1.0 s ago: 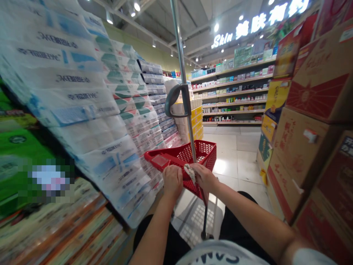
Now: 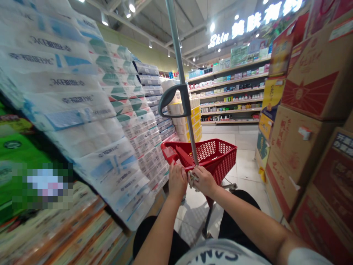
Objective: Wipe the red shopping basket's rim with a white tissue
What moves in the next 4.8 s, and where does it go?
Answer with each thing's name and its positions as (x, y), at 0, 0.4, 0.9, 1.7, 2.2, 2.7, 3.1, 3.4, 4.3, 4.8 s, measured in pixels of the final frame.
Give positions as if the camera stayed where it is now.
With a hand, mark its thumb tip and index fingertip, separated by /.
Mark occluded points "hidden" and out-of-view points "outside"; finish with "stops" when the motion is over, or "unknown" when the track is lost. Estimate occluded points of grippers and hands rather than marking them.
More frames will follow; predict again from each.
white tissue: (192, 178) (189, 176) (189, 177) (188, 179) (182, 172) (188, 177) (187, 179) (185, 179) (185, 178) (188, 178)
right hand: (194, 178)/(191, 176) (193, 177)/(188, 173) (193, 178)/(190, 176) (192, 178)/(187, 175) (184, 172)/(181, 171) (190, 176)/(183, 171) (190, 178)/(182, 169) (188, 178)/(181, 170) (189, 178)/(181, 169) (192, 178)/(184, 170)

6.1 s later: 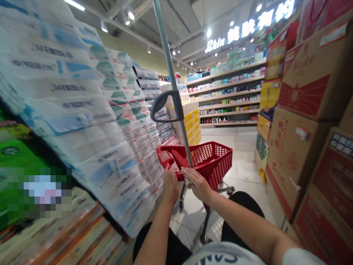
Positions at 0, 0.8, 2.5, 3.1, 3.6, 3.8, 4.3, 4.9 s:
red shopping basket cart with pole: (202, 160) (202, 161) (213, 159) (203, 161) (205, 157) (206, 157) (211, 166) (215, 168)
white tissue: (187, 180) (185, 182) (179, 179) (182, 183) (198, 162) (197, 163) (195, 166) (186, 171)
left hand: (174, 175)/(179, 172) (175, 176)/(180, 173) (183, 179)/(179, 168) (177, 178)/(176, 171) (177, 174)/(178, 173) (177, 174)/(176, 173) (179, 168)/(176, 173) (183, 169)/(184, 170)
right hand: (190, 181)/(181, 171) (188, 182)/(178, 173) (176, 166)/(170, 166) (179, 192)/(175, 175) (198, 164)/(197, 163) (198, 166)/(196, 164) (196, 168)/(192, 164) (191, 175)/(185, 167)

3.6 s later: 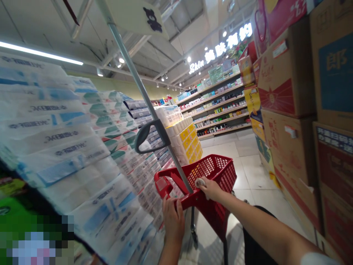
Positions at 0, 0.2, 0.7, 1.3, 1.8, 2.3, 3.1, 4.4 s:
red shopping basket cart with pole: (205, 175) (207, 175) (213, 184) (217, 187) (216, 186) (216, 185) (217, 183) (218, 181)
white tissue: (200, 183) (199, 183) (196, 188) (186, 198) (180, 185) (174, 177) (169, 167) (165, 160)
left hand: (177, 203)/(179, 201) (178, 202)/(178, 200) (180, 195)/(178, 201) (184, 195)/(185, 196) (184, 195)/(186, 199) stops
right hand: (200, 185)/(199, 183) (200, 187)/(198, 186) (198, 190)/(193, 186) (193, 201)/(184, 193) (184, 186)/(175, 182) (179, 181)/(170, 177) (173, 172)/(164, 167) (170, 163)/(160, 159)

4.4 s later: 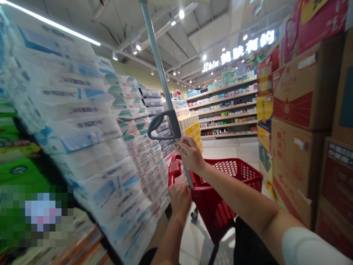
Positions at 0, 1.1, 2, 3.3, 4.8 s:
white tissue: (179, 147) (184, 164) (187, 177) (189, 181) (185, 173)
right hand: (182, 151)/(174, 146) (187, 169)/(179, 165) (190, 178)/(182, 174) (192, 183)/(185, 182) (188, 176)/(181, 173)

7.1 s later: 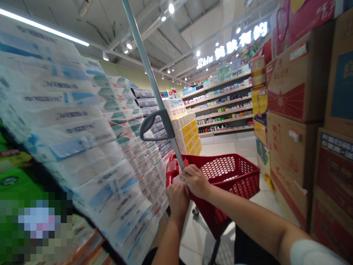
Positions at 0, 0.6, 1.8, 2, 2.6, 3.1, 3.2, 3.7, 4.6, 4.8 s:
red shopping basket cart with pole: (218, 177) (218, 179) (212, 175) stops
white tissue: (183, 176) (186, 181) (196, 190) (194, 190) (194, 199) (194, 201) (194, 201) (195, 205) stops
right hand: (183, 179)/(179, 177) (185, 184)/(183, 184) (198, 190)/(194, 192) (197, 193)/(192, 192) (196, 200)/(192, 202) (196, 204)/(193, 205) (197, 205)/(194, 206) (197, 207)/(195, 209) (199, 208)/(196, 209) (199, 210)/(197, 211)

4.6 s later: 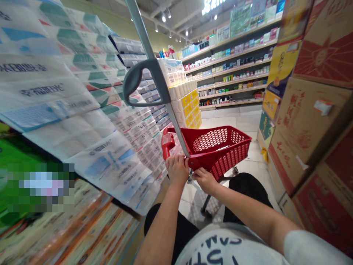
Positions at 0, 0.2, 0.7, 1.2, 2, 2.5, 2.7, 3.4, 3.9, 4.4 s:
white tissue: (193, 175) (193, 176) (196, 183) (198, 186) (195, 186) (194, 172) (194, 171) (194, 162) (192, 157) (186, 152)
left hand: (188, 160)/(185, 157) (188, 159)/(185, 157) (188, 160)/(185, 157) (188, 160)/(186, 157) (188, 158)/(186, 155) (190, 188)/(193, 174) (188, 179)/(191, 169) (183, 164)/(183, 154) (183, 166)/(184, 155) (192, 164)/(188, 152)
right hand: (195, 178)/(193, 179) (196, 180)/(194, 180) (198, 185)/(196, 185) (202, 191)/(198, 190) (199, 189)/(195, 187) (198, 177)/(194, 176) (198, 172)/(193, 172) (197, 165)/(191, 164) (196, 160)/(189, 154) (187, 152)/(182, 149)

